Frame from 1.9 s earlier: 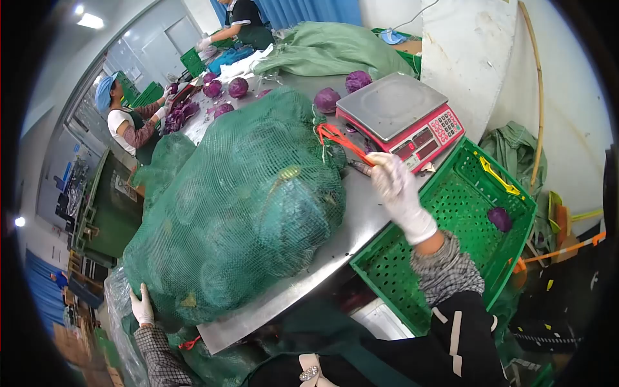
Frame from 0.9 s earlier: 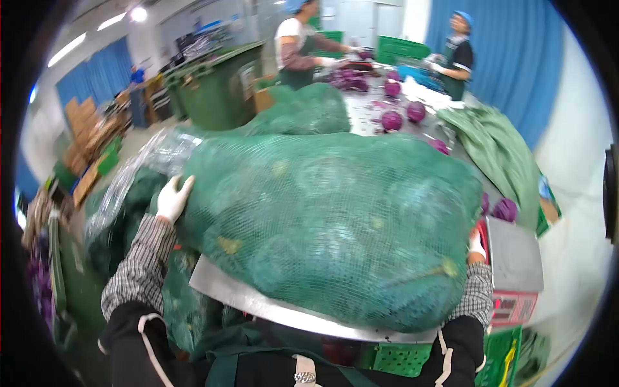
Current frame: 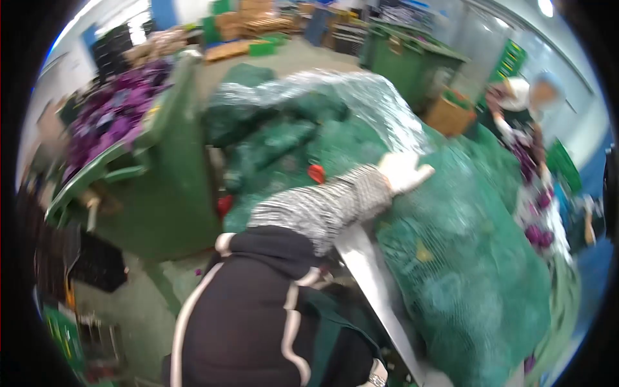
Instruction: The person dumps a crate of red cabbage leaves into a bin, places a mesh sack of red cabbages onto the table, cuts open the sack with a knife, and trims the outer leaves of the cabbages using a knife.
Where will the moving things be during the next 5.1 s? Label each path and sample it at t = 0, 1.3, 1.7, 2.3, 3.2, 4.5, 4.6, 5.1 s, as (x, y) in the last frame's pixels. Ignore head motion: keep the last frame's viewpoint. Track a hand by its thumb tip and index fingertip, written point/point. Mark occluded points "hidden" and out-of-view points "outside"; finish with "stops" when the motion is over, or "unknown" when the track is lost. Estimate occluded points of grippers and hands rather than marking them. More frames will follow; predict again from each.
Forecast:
green mesh sack of red cabbages: (464, 261) (454, 248) (455, 248) (458, 253) (461, 257) (468, 276) (472, 273) (479, 272)
red-handled knife: hidden (439, 252) (420, 201) (443, 273) (471, 307) (562, 332) (551, 327) (529, 305)
left hand: (430, 172)/(415, 162) (409, 153)/(408, 161) (410, 154)/(407, 159) (410, 155)/(407, 159) (446, 218)/(465, 182) (489, 192)/(484, 192) (509, 196)/(506, 192) (522, 203)/(521, 201)
right hand: (537, 383)/(541, 380) (456, 288)/(452, 251) (436, 237)/(431, 202) (456, 321)/(456, 274) (483, 347)/(489, 310) unknown

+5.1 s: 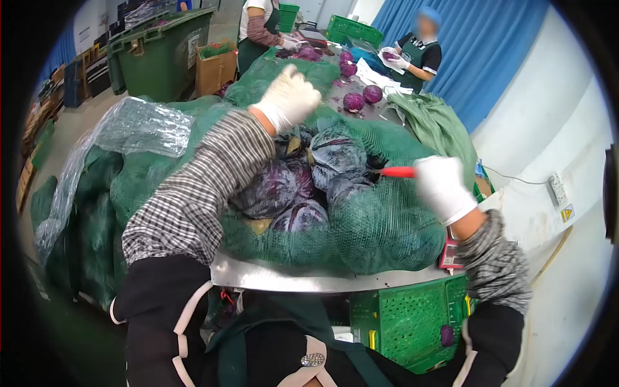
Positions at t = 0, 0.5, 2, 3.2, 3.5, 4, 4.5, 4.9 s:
green mesh sack of red cabbages: (319, 189) (310, 196) (314, 191) (306, 187) (300, 194) (300, 194) (300, 194) (301, 204)
red-handled knife: (397, 172) (419, 174) (471, 195) (446, 232) (435, 225) hidden hidden hidden
left hand: (307, 102)/(305, 102) (364, 143)/(363, 136) (442, 210)/(436, 184) (424, 231)/(430, 221) (424, 235)/(432, 219) (421, 232)/(432, 215) (421, 237)/(428, 202) (233, 258)/(195, 223)
right hand: (426, 177)/(424, 174) (447, 179)/(445, 177) (481, 207)/(477, 205) (433, 242)/(431, 241) (426, 233)/(425, 231) (431, 231)/(438, 227) (433, 287)/(437, 277) (432, 291)/(432, 279)

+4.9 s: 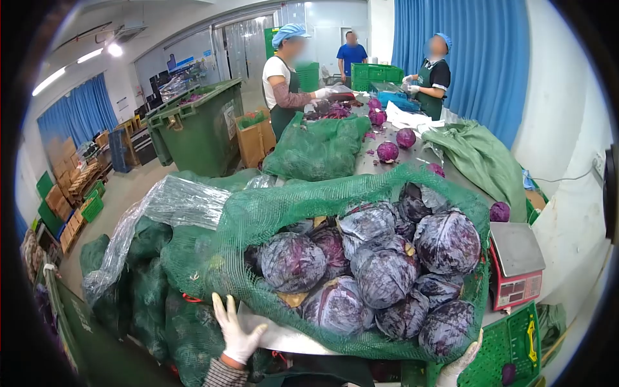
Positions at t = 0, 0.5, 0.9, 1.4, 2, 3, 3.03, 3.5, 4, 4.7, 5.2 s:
green mesh sack of red cabbages: (348, 266) (342, 272) (347, 245) (355, 235) (376, 241) stops
left hand: (267, 326)/(229, 297) (274, 304)/(233, 279) (273, 283)/(243, 260) (251, 304)/(239, 303) (249, 304)/(237, 310) (249, 303)/(236, 309) (250, 303)/(236, 309) (250, 305)/(236, 307) (248, 312)/(233, 306) (250, 315)/(235, 304) (248, 312)/(232, 300)
right hand: (477, 345)/(480, 330) (472, 323)/(474, 309) (457, 327)/(462, 313) (454, 325)/(462, 312) (454, 329)/(464, 314) (454, 329)/(464, 314) (454, 328)/(463, 314) (459, 325)/(462, 313) (462, 308)/(458, 302) (454, 310)/(456, 304) (474, 284)/(480, 271)

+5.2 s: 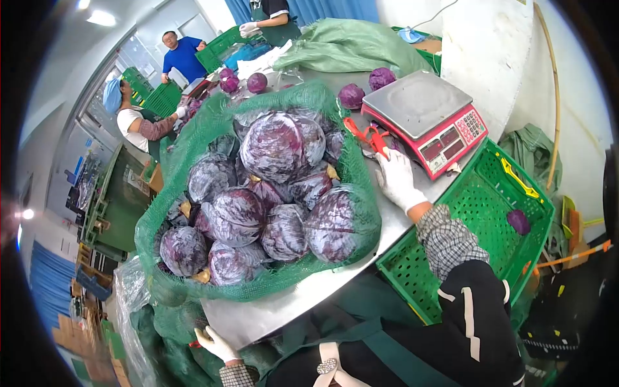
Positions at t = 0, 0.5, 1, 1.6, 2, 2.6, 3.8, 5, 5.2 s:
dark curved-blade knife: hidden hidden (388, 174) (388, 220) (389, 209) (312, 187) (403, 234) (408, 227) (401, 222)
red cabbage head: (339, 223) (339, 223) (343, 226) (337, 226) (318, 226) (265, 249) (373, 232) (376, 227) (371, 223)
left hand: (207, 326)/(195, 326) (269, 269)/(251, 246) (351, 215)/(323, 190) (336, 185)/(327, 200) (316, 215)/(290, 193) (217, 277)/(228, 243) (384, 246)/(364, 197) (390, 228)/(368, 190) (381, 222)/(355, 189)
right hand: (380, 170)/(376, 152) (387, 156)/(388, 148) (398, 172)/(399, 171) (378, 245)/(377, 252) (371, 234)/(369, 236) (309, 221)/(311, 205) (407, 265)/(415, 249) (413, 243)/(417, 234) (405, 236)/(409, 226)

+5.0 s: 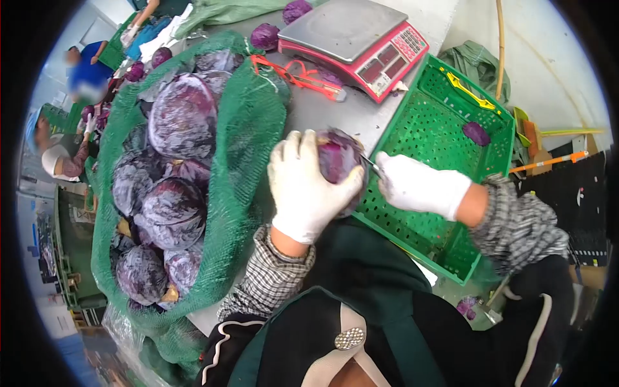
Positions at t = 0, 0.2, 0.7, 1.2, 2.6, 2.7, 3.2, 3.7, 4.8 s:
dark curved-blade knife: (368, 163) (358, 157) (358, 166) (344, 146) (384, 135) (389, 135) (449, 127) (411, 122) (355, 123)
red cabbage head: (331, 172) (323, 170) (318, 178) (300, 206) (342, 179) (332, 178) (312, 183) (328, 192) (352, 181)
small purple cabbage leaf: hidden hidden hidden hidden (376, 167) (372, 173) (438, 177) (459, 162) (459, 162)
left hand: (350, 170)/(309, 132) (336, 165)/(293, 135) (332, 167)/(291, 136) (316, 232)/(270, 193) (367, 197)/(329, 152) (351, 197)/(309, 154) (306, 201)/(272, 163) (350, 219)/(310, 157) (370, 193)/(341, 145)
right hand: (380, 180)/(381, 168) (367, 172)/(368, 160) (376, 185)/(375, 174) (352, 179)/(356, 182) (389, 165)/(386, 163) (391, 159)/(390, 157) (442, 156)/(446, 145) (412, 148)/(414, 141) (376, 148)/(373, 133)

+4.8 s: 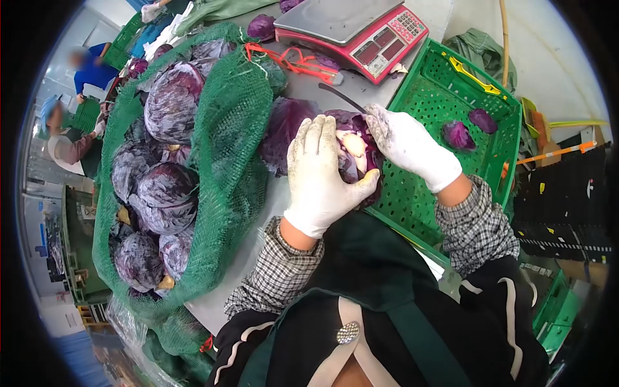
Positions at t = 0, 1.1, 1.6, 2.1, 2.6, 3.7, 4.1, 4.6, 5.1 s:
dark curved-blade knife: (348, 101) (369, 107) (391, 135) (405, 121) (365, 117) (424, 121) (432, 131) (315, 124) (400, 153)
red cabbage head: (343, 158) (337, 162) (326, 155) (323, 154) (352, 158) (320, 175) (315, 158) (322, 155) (332, 152)
small purple cabbage leaf: hidden (372, 145) (469, 182) stops
left hand: (364, 171)/(330, 119) (314, 155)/(279, 105) (345, 152)/(274, 116) (336, 139)/(268, 117) (374, 179)/(330, 110) (323, 215)/(274, 150) (300, 169)/(275, 145) (317, 157)/(280, 142) (324, 147)/(283, 142)
right hand: (370, 125)/(367, 111) (368, 141)/(368, 127) (367, 190)/(373, 147) (384, 163)/(385, 144) (389, 163)/(389, 133) (422, 148)/(424, 150) (428, 154)/(435, 149) (348, 168)/(345, 148) (389, 178)/(390, 152)

